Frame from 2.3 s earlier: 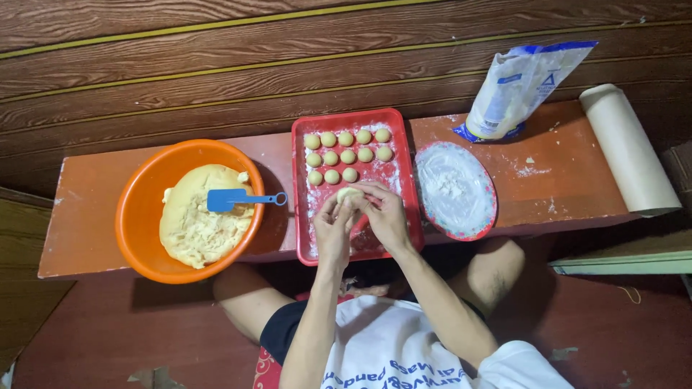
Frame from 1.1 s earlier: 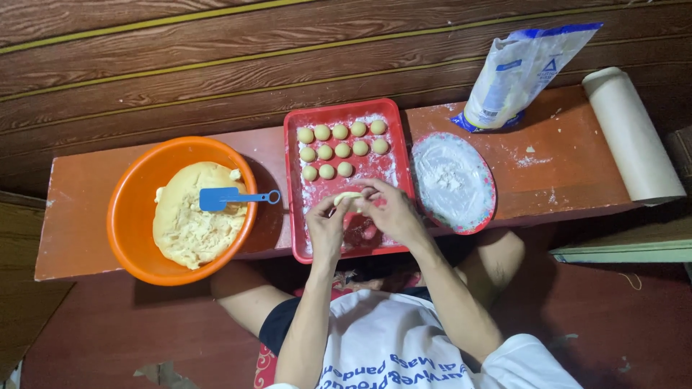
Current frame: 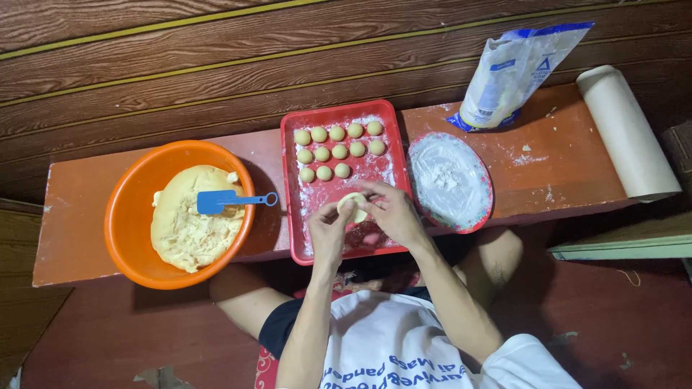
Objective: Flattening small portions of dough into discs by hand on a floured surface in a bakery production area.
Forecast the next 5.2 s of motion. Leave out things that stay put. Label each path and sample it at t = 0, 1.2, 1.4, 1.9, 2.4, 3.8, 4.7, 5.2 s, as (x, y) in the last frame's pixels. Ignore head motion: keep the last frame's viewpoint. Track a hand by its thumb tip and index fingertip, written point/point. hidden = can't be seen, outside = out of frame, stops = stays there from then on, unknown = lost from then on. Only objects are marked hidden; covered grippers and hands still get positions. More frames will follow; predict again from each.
small piece of pale yellow dough: (353, 205) (343, 205) (340, 210) (360, 218) hidden (361, 201) (356, 196) (359, 210)
left hand: (353, 204)/(350, 201) (342, 204)/(341, 189) (330, 203)/(335, 190) (352, 211)/(355, 195) (342, 213)/(361, 200) (349, 202)/(359, 202) (351, 208)/(355, 201) (361, 201)/(358, 193)
right hand: (359, 208)/(352, 185) (353, 208)/(347, 199) (354, 215)/(346, 195) (358, 214)/(348, 182) (362, 188)/(348, 151) (361, 188)/(359, 188) (353, 196)/(348, 189) (355, 216)/(350, 214)

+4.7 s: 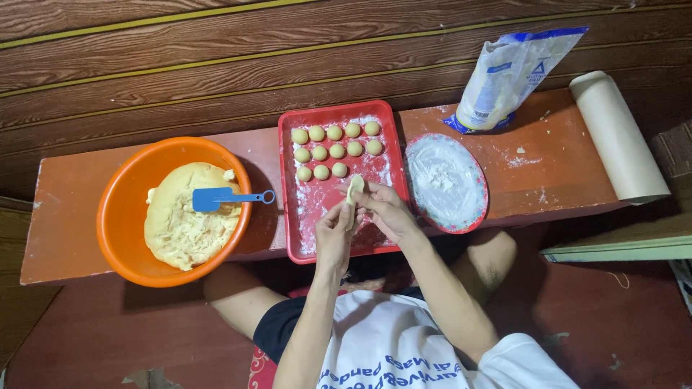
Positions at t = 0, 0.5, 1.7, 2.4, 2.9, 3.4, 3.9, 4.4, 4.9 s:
small piece of pale yellow dough: (355, 191) (358, 205) (347, 195) (344, 199) (344, 203) (343, 196) (341, 197) (343, 194) (349, 198)
left hand: (349, 203)/(353, 197) (360, 197)/(357, 189) (342, 185)/(337, 180) (323, 179)/(326, 177) (312, 184)/(316, 181) (330, 186)/(315, 173) (325, 188)/(313, 178) (321, 180)/(320, 170) (347, 197)/(337, 178)
right hand: (352, 192)/(346, 185) (353, 212)/(349, 210) (352, 209)/(348, 212) (354, 213)/(352, 202) (362, 211)/(363, 203) (364, 209)/(371, 192) (364, 213)/(371, 194) (364, 213)/(369, 196) (365, 212)/(363, 193)

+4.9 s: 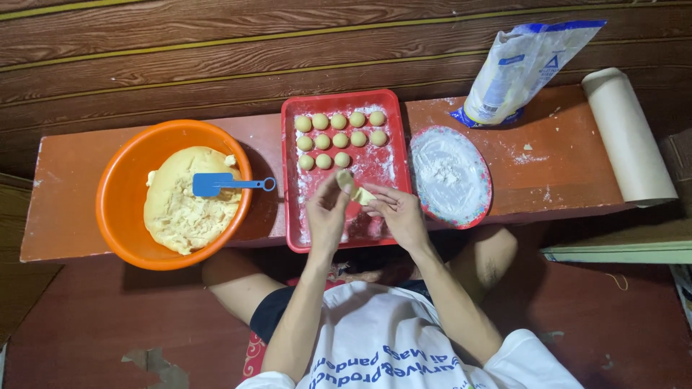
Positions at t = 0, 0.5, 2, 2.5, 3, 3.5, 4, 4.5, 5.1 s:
small piece of pale yellow dough: (354, 188) (362, 201) (345, 204) (342, 201) (351, 198) (352, 199) (357, 202) (366, 198) (349, 194)
left hand: (351, 187)/(342, 167) (368, 210)/(366, 190) (338, 192)/(332, 186) (314, 186)/(331, 184) (353, 204)/(346, 188) (346, 198)/(344, 191) (351, 199)/(350, 192) (363, 205)/(361, 196) (348, 197)/(348, 191)
right hand: (369, 203)/(367, 184) (374, 212)/(370, 170) (353, 214)/(351, 219) (362, 219)/(354, 209) (355, 199)/(360, 190) (348, 208)/(350, 183) (355, 215)/(353, 198) (364, 197)/(360, 191) (355, 219)/(361, 174)

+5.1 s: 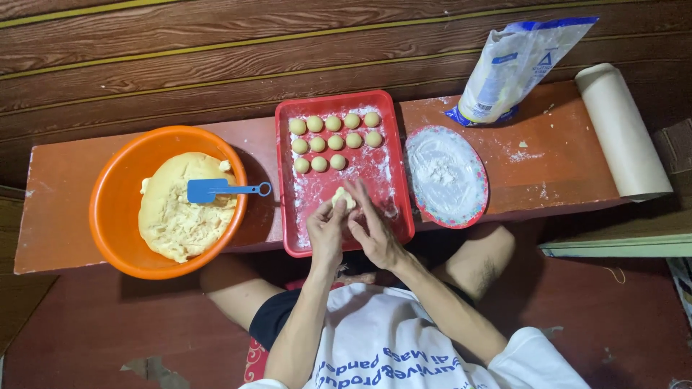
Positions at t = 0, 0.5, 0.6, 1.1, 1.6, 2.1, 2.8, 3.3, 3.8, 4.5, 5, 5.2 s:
small piece of pale yellow dough: (344, 199) (360, 215) (354, 227) (362, 214) (348, 226) (336, 236) (313, 236) (296, 241) (296, 223) (300, 222) (306, 228) (309, 228)
left hand: (343, 201)/(342, 195) (348, 202)/(353, 194) (338, 195)/(350, 186) (328, 184)/(341, 167) (303, 191)/(339, 171) (293, 189)/(321, 221) (294, 204)/(302, 205) (273, 213)/(281, 212) (280, 212)/(286, 208) (286, 212)/(305, 206) (295, 215)/(310, 214) (302, 215)/(313, 212)
right hand: (350, 224)/(355, 178) (362, 216)/(349, 204) (351, 229)/(336, 200) (355, 175)/(347, 149) (331, 209)/(323, 157) (341, 203)/(329, 195) (453, 174)/(450, 172) (346, 189)/(342, 183) (341, 194)/(333, 193) (368, 147)/(360, 144) (450, 163)/(444, 157) (436, 181)/(435, 168)

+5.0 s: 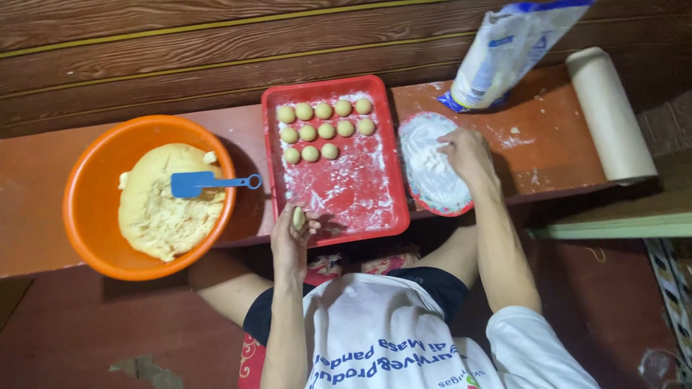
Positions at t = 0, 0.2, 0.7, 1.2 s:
small piece of pale yellow dough: (298, 218) (302, 218) (284, 215) (290, 216)
right hand: (444, 150)/(438, 143) (429, 168)/(427, 155) (415, 137)/(416, 129) (282, 86)/(273, 83)

